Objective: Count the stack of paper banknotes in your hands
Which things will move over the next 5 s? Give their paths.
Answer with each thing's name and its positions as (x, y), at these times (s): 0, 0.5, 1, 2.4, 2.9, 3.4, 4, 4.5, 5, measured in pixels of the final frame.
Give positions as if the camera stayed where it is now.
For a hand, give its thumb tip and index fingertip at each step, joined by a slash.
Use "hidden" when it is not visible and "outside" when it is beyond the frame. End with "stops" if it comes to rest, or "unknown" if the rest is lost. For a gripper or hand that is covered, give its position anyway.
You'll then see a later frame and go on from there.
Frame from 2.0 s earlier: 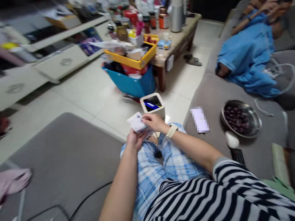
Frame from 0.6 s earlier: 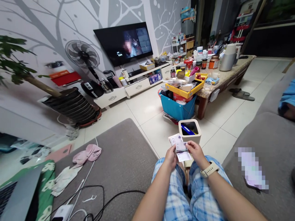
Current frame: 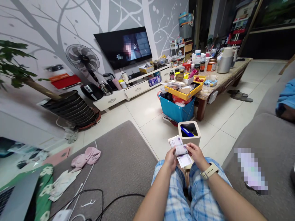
stack of paper banknotes: (180, 150) (179, 149) (180, 149) (179, 148) (179, 149) (176, 145) stops

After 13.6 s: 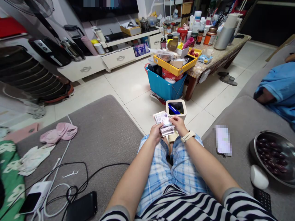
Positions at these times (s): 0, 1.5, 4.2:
stack of paper banknotes: (164, 123) (162, 122) (147, 119)
left hand: (164, 123)/(164, 121) (162, 123)/(163, 121) (147, 119)/(148, 114)
right hand: (169, 118)/(172, 120) (167, 118)/(171, 118) (152, 118)/(155, 117)

